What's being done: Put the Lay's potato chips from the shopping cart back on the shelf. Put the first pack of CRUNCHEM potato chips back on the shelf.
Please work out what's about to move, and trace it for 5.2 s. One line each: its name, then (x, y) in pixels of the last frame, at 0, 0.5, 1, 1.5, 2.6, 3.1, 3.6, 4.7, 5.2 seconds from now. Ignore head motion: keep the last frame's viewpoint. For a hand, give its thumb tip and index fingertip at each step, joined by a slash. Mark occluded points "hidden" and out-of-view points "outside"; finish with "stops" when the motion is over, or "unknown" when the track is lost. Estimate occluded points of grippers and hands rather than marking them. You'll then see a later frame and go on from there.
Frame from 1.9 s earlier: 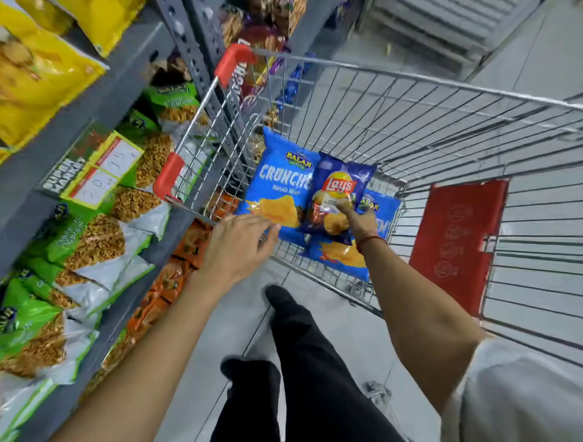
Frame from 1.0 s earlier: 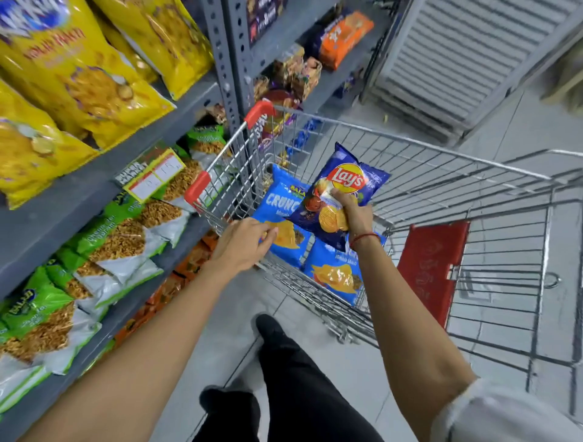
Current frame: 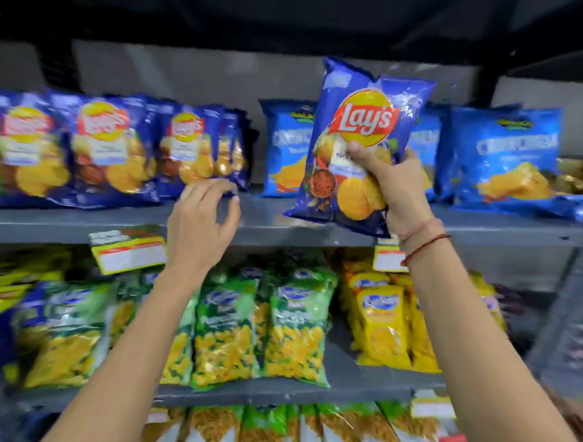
dark blue Lay's chips bag: (358, 150) (222, 150) (204, 162) stops
blue Balaji Crunchem chips bag: outside outside outside outside outside outside outside (524, 150) (403, 163)
left hand: (230, 197)/(229, 189) (167, 222)/(164, 225) (165, 224)/(164, 223) (171, 220)/(168, 215) outside outside outside (541, 162)/(508, 148) (416, 164)/(391, 160)
right hand: (346, 152)/(361, 139) (198, 147)/(226, 134) (174, 153)/(209, 148) (214, 147)/(246, 143) outside outside outside (572, 124)/(582, 130) (438, 143)/(461, 143)

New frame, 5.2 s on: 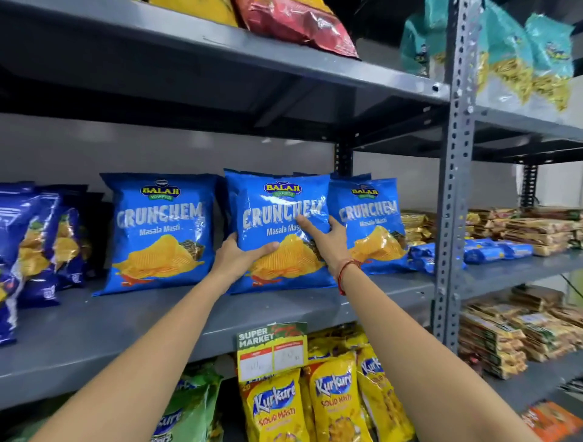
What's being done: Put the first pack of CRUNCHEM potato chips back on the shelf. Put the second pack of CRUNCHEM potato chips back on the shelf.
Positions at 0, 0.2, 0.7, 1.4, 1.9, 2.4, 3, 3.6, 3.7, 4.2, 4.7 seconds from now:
blue Balaji Crunchem chips bag: outside outside outside outside outside outside outside (358, 245) (304, 226) (148, 233) (153, 243)
left hand: (279, 241)/(258, 236) (275, 245)/(245, 234) (379, 318)/(371, 296) outside outside outside outside (336, 286)/(311, 239) (283, 269)/(258, 222) (131, 251)/(103, 223) (130, 261)/(85, 233)
right hand: (298, 217)/(324, 214) (298, 215)/(322, 214) (419, 313)/(425, 309) outside outside outside outside (386, 241)/(399, 229) (324, 216)/(346, 208) (169, 213)/(200, 209) (170, 219)/(221, 210)

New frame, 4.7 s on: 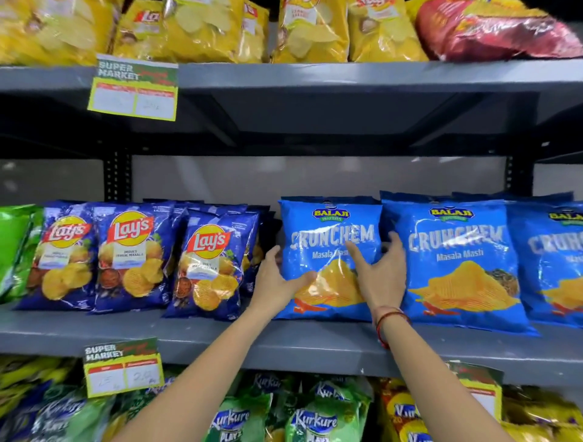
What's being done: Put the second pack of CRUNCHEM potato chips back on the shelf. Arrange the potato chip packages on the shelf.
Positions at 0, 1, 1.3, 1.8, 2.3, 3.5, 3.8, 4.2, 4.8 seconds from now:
blue Balaji Crunchem chips bag: (457, 264) (457, 264) (457, 264) (457, 264) (457, 264) (457, 264) (457, 264) (477, 263) (478, 255)
left hand: (314, 272)/(280, 245) (158, 315)/(142, 349) (157, 315)/(142, 348) (157, 316)/(147, 345) (152, 304)/(154, 320) (304, 238)/(288, 233) (331, 226)/(304, 209) (446, 246)/(412, 223) (441, 247)/(399, 235)
right hand: (347, 239)/(387, 232) (192, 285)/(228, 249) (193, 287)/(236, 248) (188, 285)/(242, 253) (204, 261)/(246, 237) (357, 239)/(368, 238) (383, 230)/(404, 216) (504, 227)/(532, 227) (500, 239)/(492, 242)

